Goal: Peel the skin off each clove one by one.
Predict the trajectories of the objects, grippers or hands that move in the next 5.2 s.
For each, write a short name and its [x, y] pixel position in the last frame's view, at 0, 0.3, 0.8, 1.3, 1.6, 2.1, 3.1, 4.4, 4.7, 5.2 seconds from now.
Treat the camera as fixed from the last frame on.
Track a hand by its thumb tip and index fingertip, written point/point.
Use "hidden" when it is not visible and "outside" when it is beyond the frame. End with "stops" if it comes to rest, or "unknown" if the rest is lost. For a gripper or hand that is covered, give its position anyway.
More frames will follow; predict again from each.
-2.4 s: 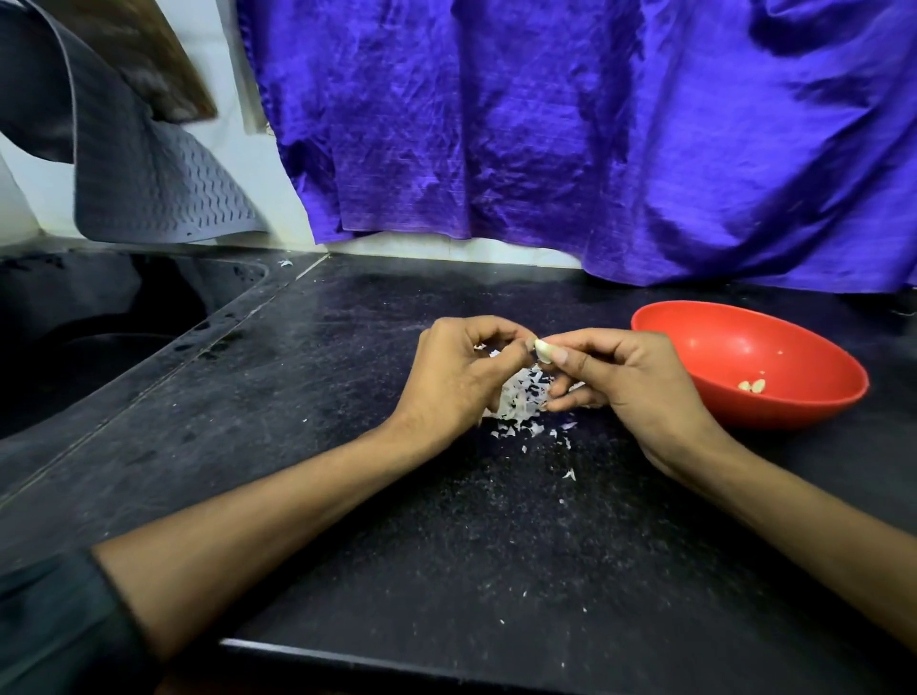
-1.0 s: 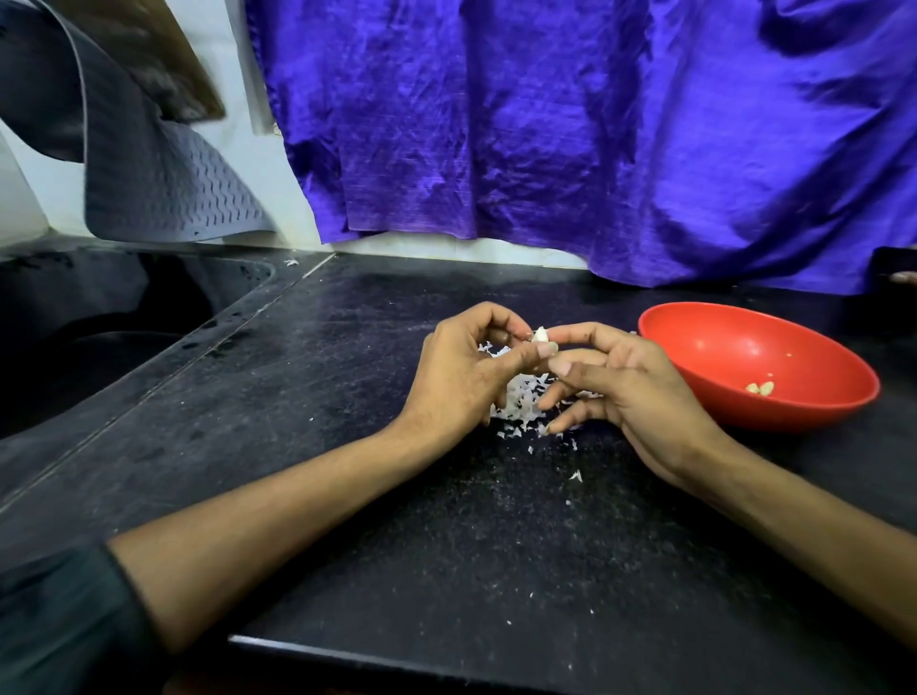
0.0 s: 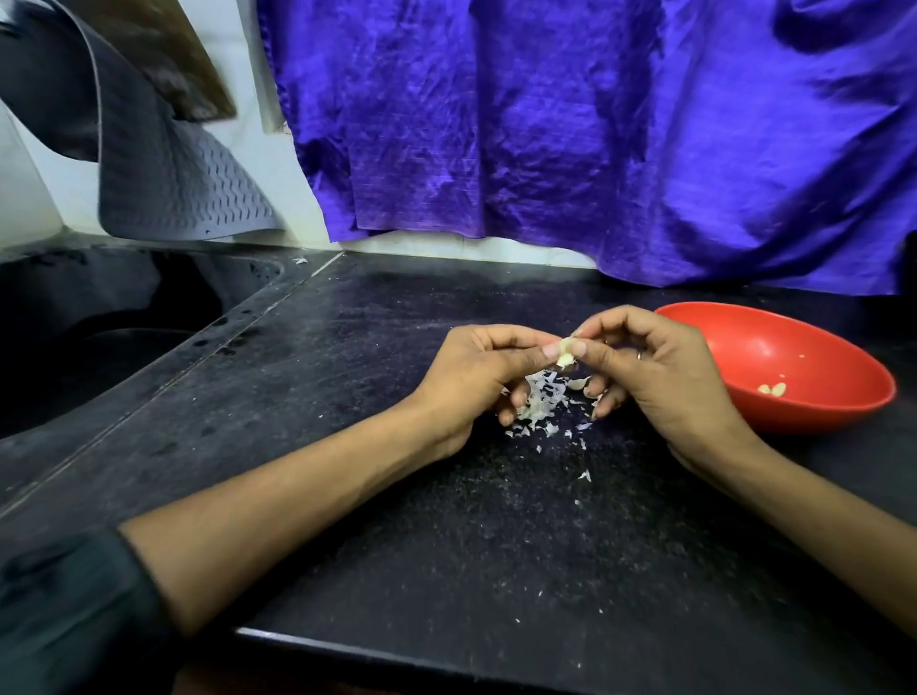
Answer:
garlic clove: [566, 354] [564, 361] [562, 361] [543, 342] [551, 349] [556, 353] [544, 336] stops
left hand: [559, 355]/[568, 353] [563, 360]/[565, 361] [556, 360]/[561, 361] [536, 344]/[547, 338] [544, 343]/[553, 342] [551, 343]/[554, 343] [535, 329]/[545, 330] [530, 319]/[537, 326] [531, 322]/[531, 327] [551, 337]/[548, 329]
right hand: [567, 347]/[574, 339] [566, 349]/[569, 345] [567, 349]/[567, 361] [560, 362]/[572, 346] [563, 350]/[554, 353] [565, 349]/[555, 356] [555, 361]/[559, 371] [551, 363]/[561, 364] [562, 359]/[554, 349] [565, 352]/[555, 335]

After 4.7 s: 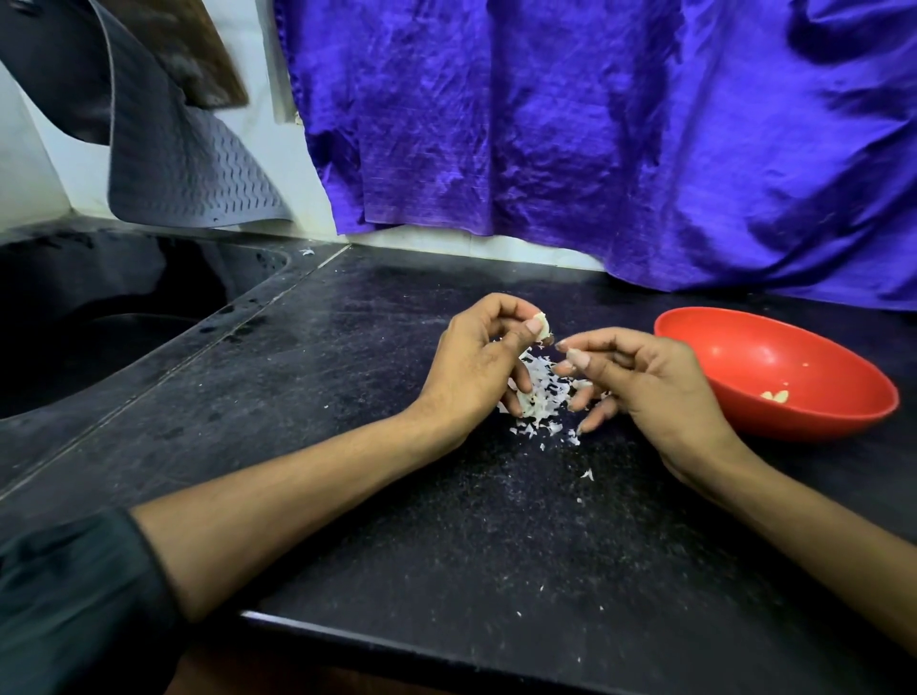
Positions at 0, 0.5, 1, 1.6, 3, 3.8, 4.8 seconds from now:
garlic clove: [540, 327] [547, 330] [556, 350] [556, 357] [562, 348] [563, 362] [549, 327]
left hand: [539, 320]/[539, 325] [559, 336]/[556, 327] [567, 358]/[563, 342] [561, 362]/[559, 350] [559, 357]/[559, 345] [567, 366]/[568, 358] [547, 322]/[555, 318]

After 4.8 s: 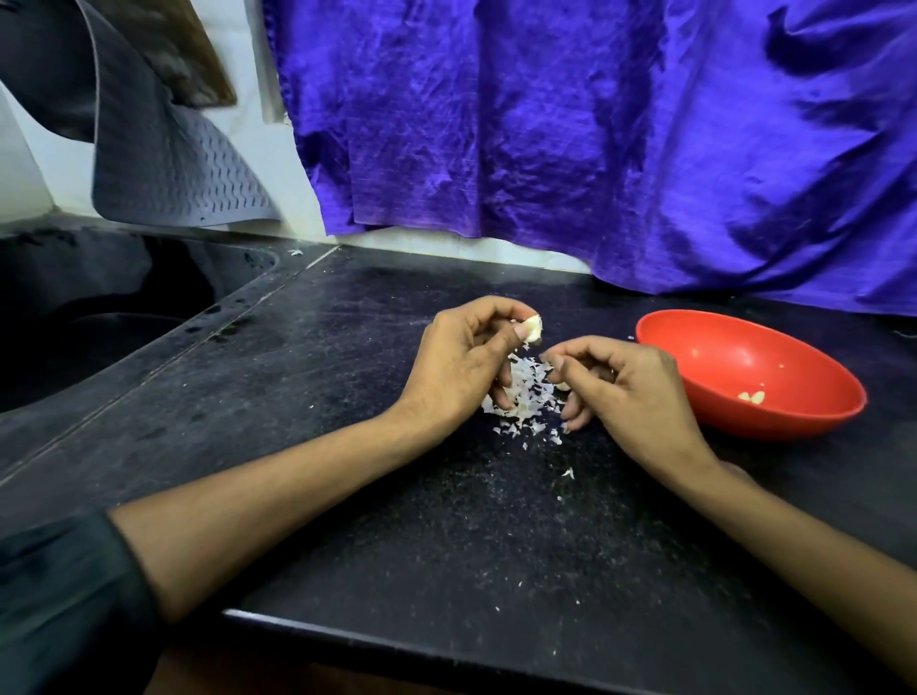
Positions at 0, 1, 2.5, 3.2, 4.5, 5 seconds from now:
garlic clove: [532, 328] [535, 333] [540, 339] [545, 345] [534, 342] [537, 352]
left hand: [529, 324]/[537, 320] [533, 328]/[542, 329] [535, 334]/[545, 331] [540, 342]/[547, 340] [534, 341]/[538, 343] [538, 349]/[548, 346]
right hand: [553, 359]/[543, 361] [556, 352]/[548, 336] [559, 342]/[552, 346] [549, 355]/[545, 350] [558, 373]/[557, 378] [556, 361]/[568, 370]

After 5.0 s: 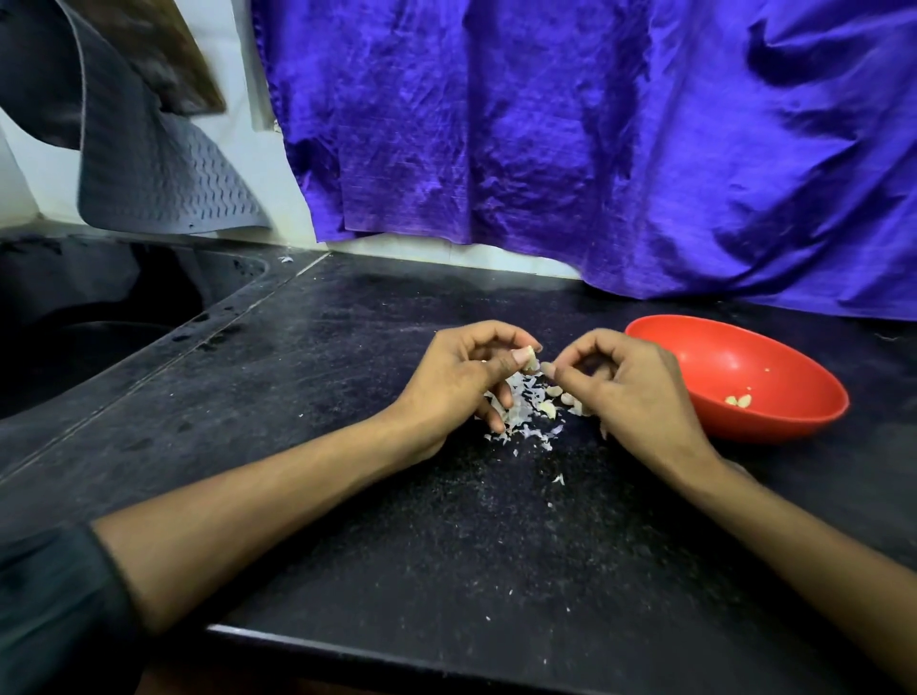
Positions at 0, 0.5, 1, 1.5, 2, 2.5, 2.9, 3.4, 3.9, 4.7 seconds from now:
left hand: [529, 356]/[538, 352] [531, 349]/[532, 351] [534, 352]/[533, 352] [536, 357]/[536, 355] [524, 342]/[536, 333] [531, 349]/[539, 347] [532, 351]/[546, 349] [530, 347]/[544, 343] [536, 351]/[541, 347] [533, 349]/[537, 347]
right hand: [546, 366]/[558, 376] [541, 362]/[535, 358] [543, 356]/[530, 359] [548, 356]/[533, 365] [535, 362]/[533, 358] [537, 359]/[534, 362] [546, 357]/[543, 362] [554, 338]/[551, 349] [559, 336]/[556, 340] [557, 354]/[564, 335]

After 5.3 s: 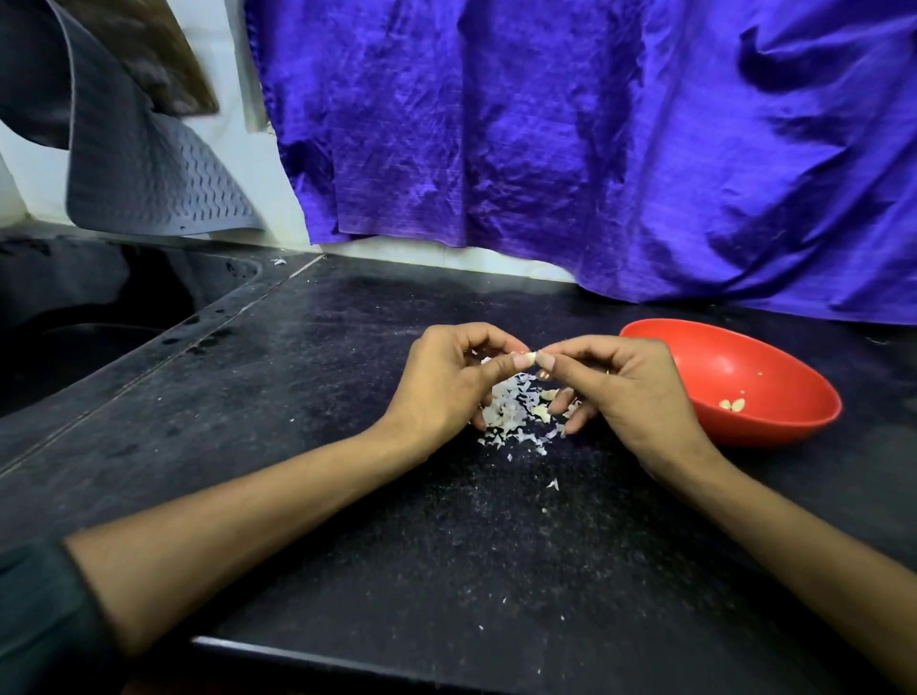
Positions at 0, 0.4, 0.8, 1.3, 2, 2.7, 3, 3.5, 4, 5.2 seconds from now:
garlic clove: [530, 358] [531, 361] [529, 360] [529, 368] [517, 346] [535, 357] [540, 354] [532, 362] [522, 376] [523, 372]
left hand: [531, 355]/[526, 358] [530, 355]/[526, 357] [526, 354]/[525, 354] [528, 362]/[527, 362] [521, 345]/[521, 349] [520, 356]/[512, 336] [530, 359]/[516, 329] [527, 354]/[515, 331] [512, 358]/[486, 346] [518, 354]/[491, 343]
right hand: [543, 357]/[536, 360] [542, 360]/[530, 363] [543, 358]/[528, 363] [538, 366]/[526, 369] [539, 359]/[530, 364] [546, 362]/[528, 353] [549, 352]/[532, 354] [537, 362]/[524, 374] [529, 385]/[522, 378] [525, 384]/[521, 370]

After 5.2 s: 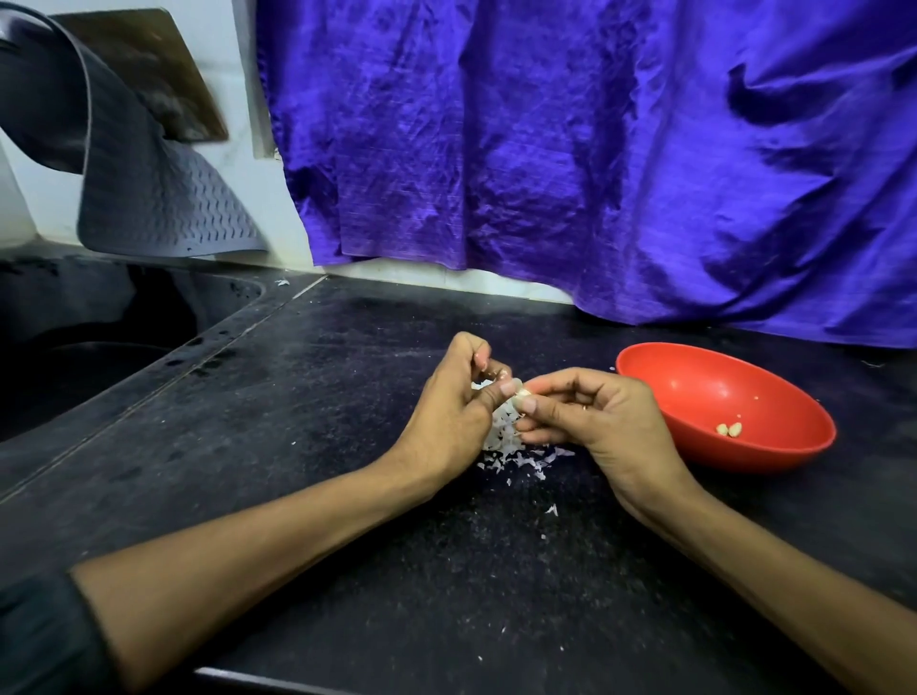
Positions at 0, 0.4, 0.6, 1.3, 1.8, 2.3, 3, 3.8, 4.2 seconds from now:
garlic clove: [521, 397] [527, 399] [525, 405] [533, 382] [536, 386] [531, 395] [532, 382] [528, 390] [534, 390]
left hand: [517, 379]/[490, 369] [513, 379]/[488, 370] [506, 370]/[482, 362] [520, 371]/[491, 337] [528, 376]/[491, 344] [513, 390]/[465, 359] [514, 375]/[465, 348] [516, 381]/[473, 358] [503, 364]/[468, 350]
right hand: [524, 409]/[519, 395] [522, 403]/[524, 396] [520, 406]/[523, 402] [537, 395]/[530, 378] [544, 394]/[531, 379] [533, 400]/[529, 389] [545, 389]/[527, 369] [527, 402]/[520, 374] [532, 398]/[526, 360]

